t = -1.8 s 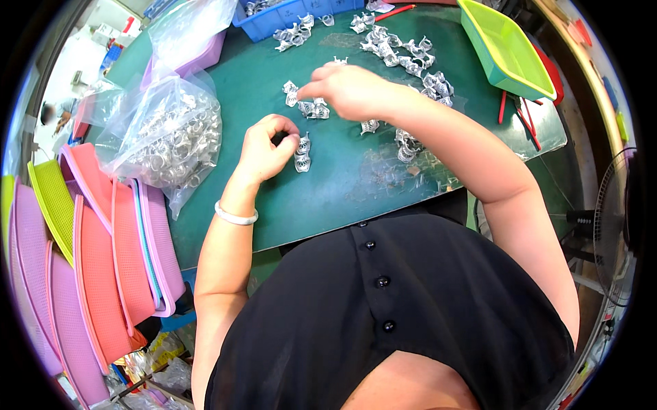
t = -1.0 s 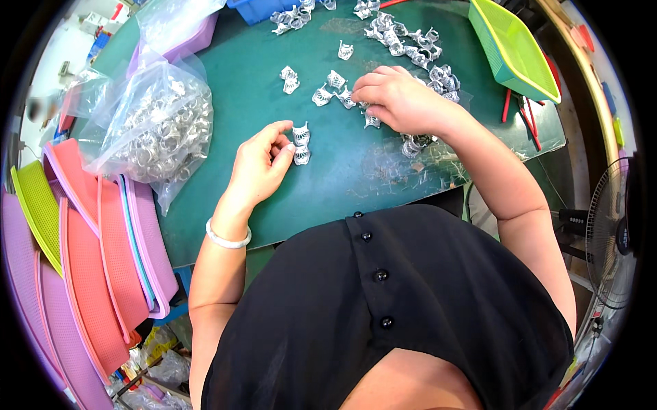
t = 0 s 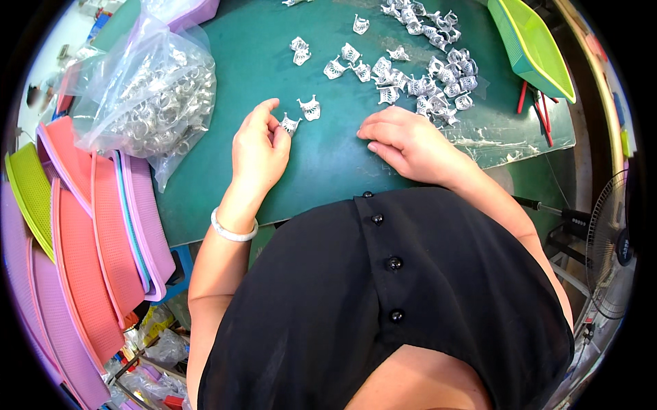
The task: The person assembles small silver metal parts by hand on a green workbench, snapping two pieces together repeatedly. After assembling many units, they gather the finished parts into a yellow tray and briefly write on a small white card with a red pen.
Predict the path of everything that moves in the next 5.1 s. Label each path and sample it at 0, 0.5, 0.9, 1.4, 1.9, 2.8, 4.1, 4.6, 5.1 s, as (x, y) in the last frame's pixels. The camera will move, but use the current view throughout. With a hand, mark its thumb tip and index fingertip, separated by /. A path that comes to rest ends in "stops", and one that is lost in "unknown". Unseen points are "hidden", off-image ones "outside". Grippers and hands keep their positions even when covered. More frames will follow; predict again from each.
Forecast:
silver filigree ring part: (310, 109) (293, 129) (302, 130) stops
silver filigree ring part: (299, 45) (299, 45) (299, 45) (300, 45) (300, 45) (275, 69) hidden hidden hidden
silver filigree ring part: (302, 56) (302, 56) (302, 56) (302, 56) (302, 56) (300, 69) (293, 118) stops
silver filigree ring part: (334, 69) (334, 69) (334, 69) (334, 69) (334, 69) (334, 69) (334, 69) (317, 66) (309, 68)
left hand: (278, 131)/(278, 102) (315, 123)/(310, 116) (297, 61)/(287, 59) (291, 57)/(287, 48) (293, 53)/(304, 33) (280, 89)/(275, 63) (301, 98)/(296, 88) (314, 73)/(321, 59) (301, 85)/(318, 45)
right hand: (375, 146)/(365, 136) (386, 149)/(376, 136) (391, 142)/(382, 130) (400, 134)/(392, 119) (372, 91)/(364, 79) (320, 74)/(293, 62) (367, 57)/(352, 48) (367, 54)/(351, 50) (361, 48)/(341, 44)

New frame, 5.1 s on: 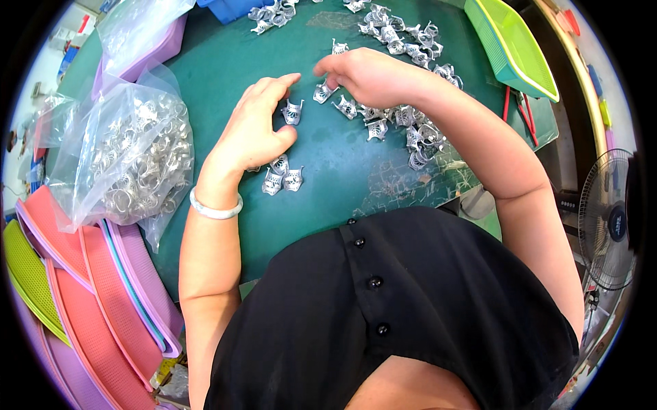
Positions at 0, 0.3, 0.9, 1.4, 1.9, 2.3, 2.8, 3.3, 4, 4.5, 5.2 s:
silver filigree ring part: (323, 92) (311, 98) (311, 105) hidden hidden hidden hidden hidden hidden hidden hidden
silver filigree ring part: (347, 107) (347, 107) (347, 107) (347, 107) (340, 112) (326, 114) (313, 120) hidden hidden hidden hidden
silver filigree ring part: hidden hidden hidden (367, 103) (345, 98) (347, 91) (325, 112) hidden hidden hidden hidden
silver filigree ring part: (377, 129) (377, 129) (377, 129) (377, 129) (377, 129) (377, 129) (377, 129) (377, 129) (373, 130) (321, 166) hidden
silver filigree ring part: hidden hidden hidden hidden hidden hidden hidden hidden (385, 83) (385, 83) (346, 118)
left hand: (283, 125)/(296, 78) (296, 127)/(300, 78) (294, 133)/(295, 104) (303, 140)/(294, 135) (329, 118)/(326, 104) (313, 119)/(310, 109) (305, 128)/(309, 97) (300, 143)/(300, 136) (373, 135)/(372, 85) (327, 165)/(338, 125) (325, 122)/(347, 108)
right hand: (343, 76)/(319, 73) (326, 91)/(308, 79) (325, 79)/(299, 70) (370, 87)/(353, 77) (356, 90)/(340, 82) (365, 80)/(347, 72) (339, 95)/(328, 91) (388, 85)/(374, 79) (438, 124)/(434, 111) (445, 105)/(444, 95) (452, 89)/(452, 82)

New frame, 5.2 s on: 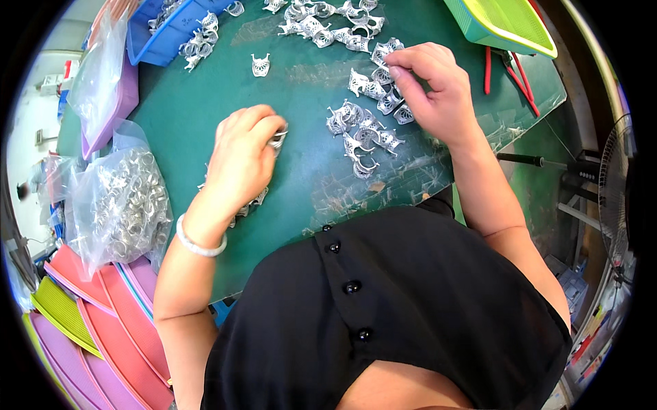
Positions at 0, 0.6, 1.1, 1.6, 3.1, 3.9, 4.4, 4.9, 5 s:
silver filigree ring part: (337, 123) (335, 108) (286, 118) (283, 130) hidden hidden hidden hidden hidden
silver filigree ring part: (349, 113) (346, 107) (296, 100) (296, 100) hidden hidden hidden hidden hidden
silver filigree ring part: hidden hidden hidden (348, 146) (348, 146) (348, 146) (328, 147) (308, 153) (309, 159)
silver filigree ring part: hidden hidden hidden hidden (361, 136) (361, 136) (346, 135) (335, 135) (335, 135)
left hand: (262, 144)/(281, 125) (314, 138)/(329, 119) (283, 138)/(283, 130) (253, 142)/(254, 138) (333, 121)/(320, 66) (264, 158)/(279, 137) (329, 161)/(331, 139) (306, 169)/(305, 151) (308, 173)/(307, 156)
right hand: (398, 70)/(392, 61) (356, 109)/(347, 99) (350, 108)/(333, 105) (358, 92)/(338, 95) (366, 71)/(331, 54) (366, 48)/(350, 38) (367, 55)/(353, 41) stops

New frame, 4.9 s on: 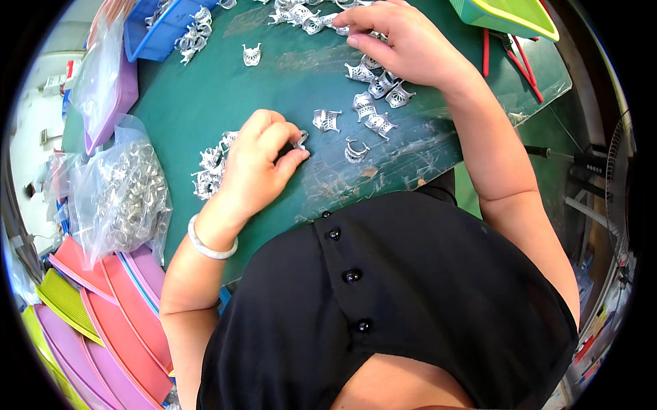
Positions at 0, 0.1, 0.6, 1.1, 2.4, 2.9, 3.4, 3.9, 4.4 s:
silver filigree ring part: (356, 152) (356, 152) (356, 152) (356, 152) (355, 150) (343, 150) (339, 158) (336, 159) (343, 169)
silver filigree ring part: (379, 125) (379, 125) (379, 125) (379, 125) (379, 125) (379, 125) (379, 125) (370, 128) (366, 130)
left hand: (299, 156)/(297, 137) (300, 160)/(298, 142) (304, 168)/(289, 143) (298, 164)/(291, 151) (350, 162)/(349, 146) (334, 162)/(338, 151) (336, 179)/(329, 158) (330, 179)/(323, 142) (332, 174)/(324, 168)
right hand: (356, 42)/(342, 27) (356, 43)/(342, 28) (355, 44)/(344, 29) (356, 46)/(344, 31) (397, 98)/(386, 82) (380, 141)/(378, 100) (373, 143)/(375, 99) (371, 138)/(366, 119) (366, 139)/(361, 124)

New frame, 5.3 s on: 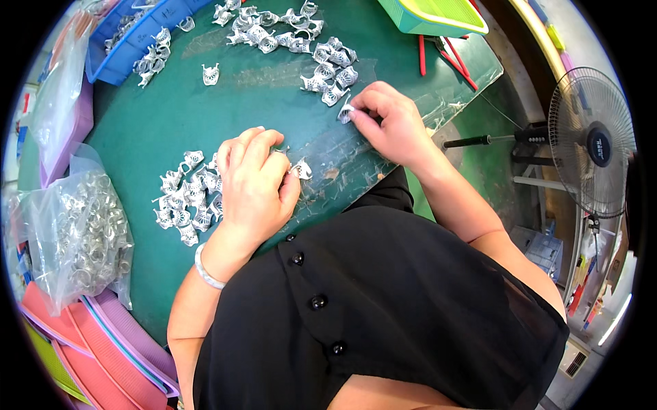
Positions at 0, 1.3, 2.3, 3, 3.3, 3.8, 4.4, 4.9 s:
silver filigree ring part: (314, 84) (313, 117) hidden hidden hidden hidden hidden hidden
silver filigree ring part: (347, 77) (348, 82) (334, 85) (320, 104) (328, 101) (320, 109) hidden hidden
silver filigree ring part: hidden hidden hidden hidden hidden (335, 75) (336, 77) (356, 86)
silver filigree ring part: hidden hidden hidden hidden hidden (338, 62) (341, 64) (352, 71)
left hand: (286, 173)/(284, 166) (297, 131)/(303, 119) (327, 152)/(322, 142) (300, 78)/(302, 62) (321, 72)/(303, 68) (320, 91)/(304, 88) (333, 89)/(323, 74) (347, 96)/(347, 91)
right hand: (353, 116)/(355, 108) (352, 111)/(352, 100) (352, 111)/(355, 87) (364, 112)/(357, 102) (352, 113)/(347, 95) (348, 119)/(341, 106) (352, 62)/(347, 55) (360, 62)/(362, 65)

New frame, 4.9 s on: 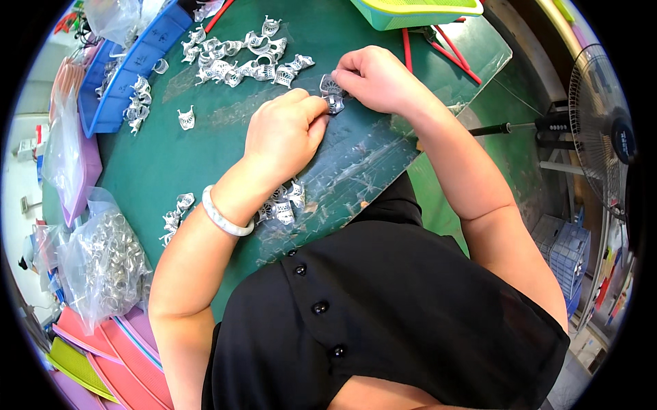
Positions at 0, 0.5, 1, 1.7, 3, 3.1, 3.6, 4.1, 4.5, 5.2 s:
silver filigree ring part: (186, 119) (186, 119) (186, 119) (186, 119) (186, 119) (186, 119) (186, 119) (186, 119) (186, 119) (230, 136)
silver filigree ring part: (330, 85) (333, 85) (322, 107) hidden hidden hidden hidden hidden hidden hidden
silver filigree ring part: hidden hidden hidden hidden (265, 97) (265, 112) (257, 153) (256, 155) hidden hidden
silver filigree ring part: hidden hidden hidden hidden hidden (272, 101) (270, 125) (266, 127) hidden hidden
silver filigree ring part: hidden hidden hidden hidden (254, 78) (254, 78) (254, 78) (254, 78) (251, 78) (270, 113)
left hand: (323, 119)/(322, 112) (324, 126)/(312, 120) (334, 120)/(322, 82) (272, 94)/(264, 92) (255, 114)/(248, 112) (253, 128)/(249, 125) (242, 172)/(243, 164) (213, 174)/(219, 157) (201, 155)/(204, 143) (226, 143)/(230, 127)
right hand: (335, 75)/(341, 76) (347, 64)/(345, 65) (340, 108)/(328, 103) (315, 74)/(297, 58) (285, 93)/(281, 85) (284, 109)/(280, 100) (281, 125)/(285, 118) (274, 126)/(278, 121) (263, 103)/(260, 96) (269, 106)/(269, 107)

